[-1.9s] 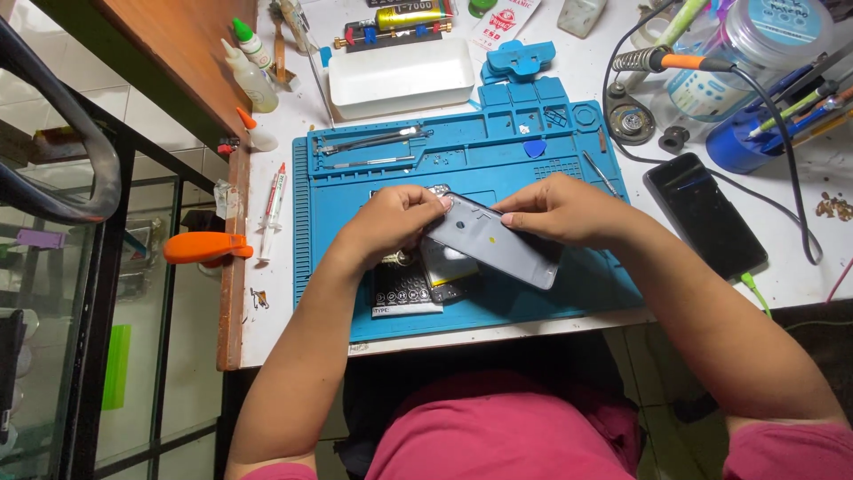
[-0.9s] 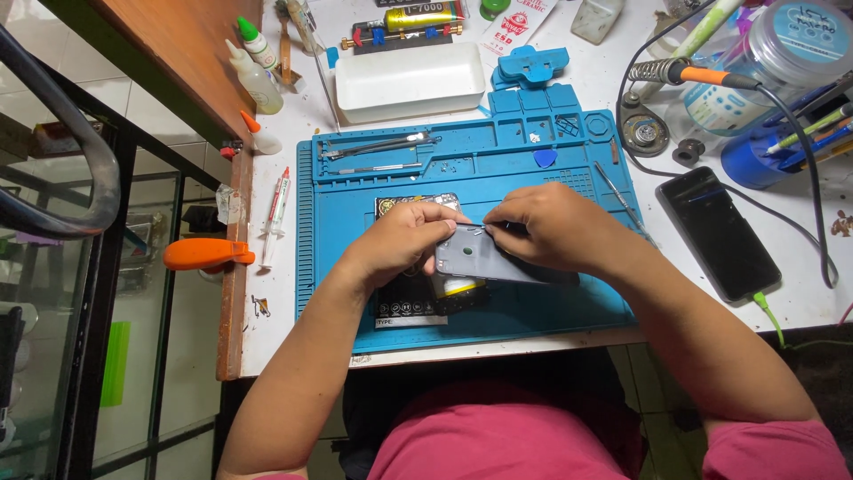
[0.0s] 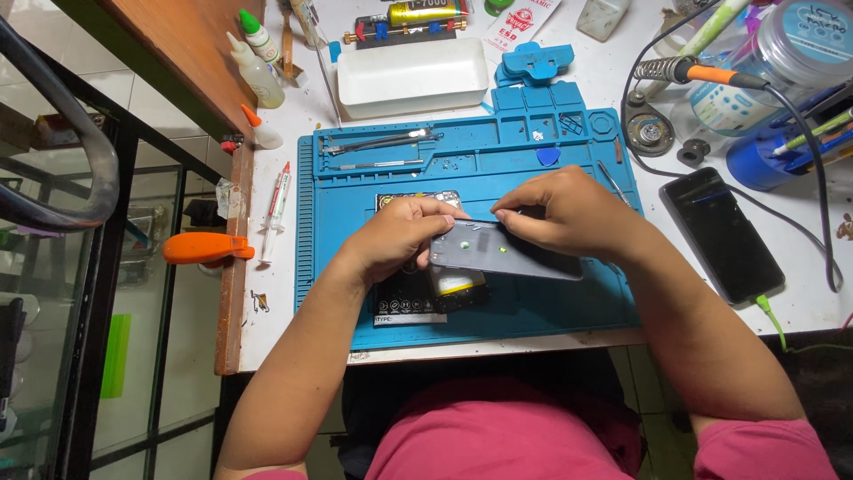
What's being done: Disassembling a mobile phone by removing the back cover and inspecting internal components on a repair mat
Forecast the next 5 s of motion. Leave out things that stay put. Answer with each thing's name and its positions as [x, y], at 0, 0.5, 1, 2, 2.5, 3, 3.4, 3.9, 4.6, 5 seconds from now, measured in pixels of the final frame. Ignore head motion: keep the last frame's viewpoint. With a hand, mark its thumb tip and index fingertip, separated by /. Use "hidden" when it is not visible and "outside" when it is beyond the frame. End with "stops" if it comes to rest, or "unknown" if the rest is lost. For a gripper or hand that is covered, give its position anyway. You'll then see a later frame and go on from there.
gray phone back cover: [507, 251] [508, 247] [509, 246] [502, 203] [501, 213] [503, 220] [502, 218] stops
left hand: [450, 221]/[467, 216] [453, 224]/[468, 220] [451, 227]/[467, 227] [442, 199]/[459, 194] [447, 204]/[464, 193] [453, 210]/[471, 200] [452, 210]/[469, 199] [445, 206]/[463, 195] stops
right hand: [503, 216]/[494, 214] [492, 221]/[487, 210] [485, 221]/[485, 216] [570, 170]/[593, 134] [535, 186]/[518, 176] [503, 207]/[485, 207] [504, 216]/[488, 217] [519, 242]/[499, 241] [505, 251]/[498, 248] [500, 251]/[498, 251]

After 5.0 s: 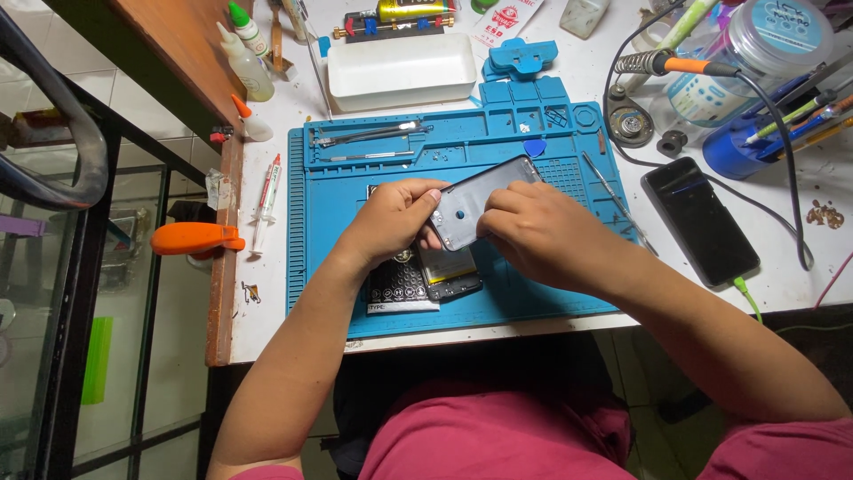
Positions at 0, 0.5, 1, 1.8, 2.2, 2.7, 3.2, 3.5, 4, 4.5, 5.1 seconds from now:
right hand: [492, 235]/[490, 236] [499, 231]/[488, 233] [498, 232]/[487, 231] [498, 227]/[485, 230] [481, 247]/[486, 224] [485, 195]/[462, 192] [488, 196]/[465, 197] [496, 213]/[482, 213] [487, 245]/[472, 248] [479, 255]/[463, 243] [477, 246]/[465, 244]

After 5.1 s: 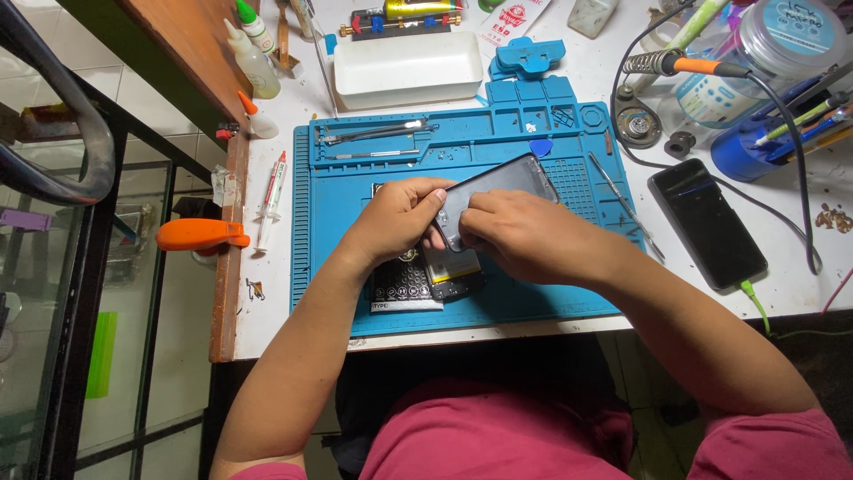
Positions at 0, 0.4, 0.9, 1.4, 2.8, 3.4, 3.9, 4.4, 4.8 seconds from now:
right hand: [482, 245]/[470, 244] [481, 260]/[467, 244] [482, 253]/[466, 243] [485, 254]/[466, 241] [475, 252]/[463, 243] [482, 247]/[470, 237] [490, 234]/[471, 234] [494, 234]/[476, 238] [504, 227]/[484, 235]

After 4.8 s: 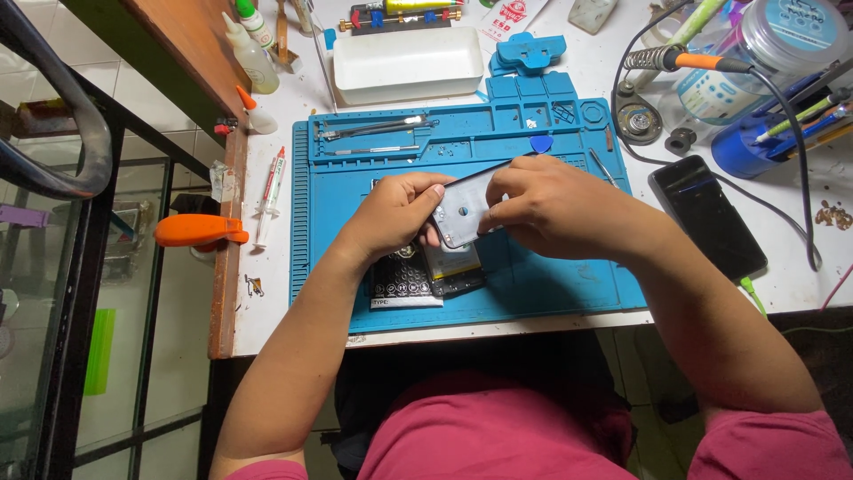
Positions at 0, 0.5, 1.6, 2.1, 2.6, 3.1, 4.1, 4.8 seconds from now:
right hand: [504, 222]/[484, 231] [517, 216]/[495, 227] [515, 229]/[490, 227] [512, 240]/[486, 222] [510, 236]/[485, 223] [515, 234]/[488, 214] [511, 239]/[493, 222] [510, 236]/[492, 226]

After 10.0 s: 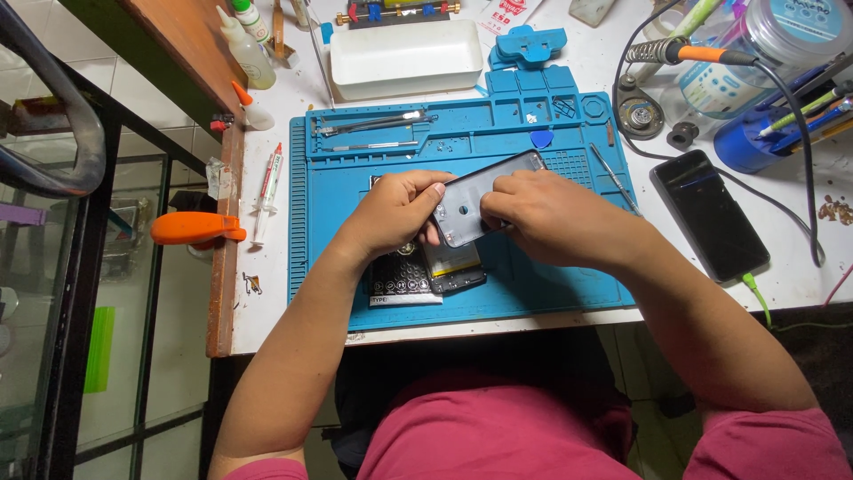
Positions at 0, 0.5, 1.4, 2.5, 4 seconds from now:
right hand: [508, 226]/[492, 225] [509, 226]/[492, 223] [499, 236]/[479, 222] [505, 232]/[487, 218] [525, 225]/[517, 204]

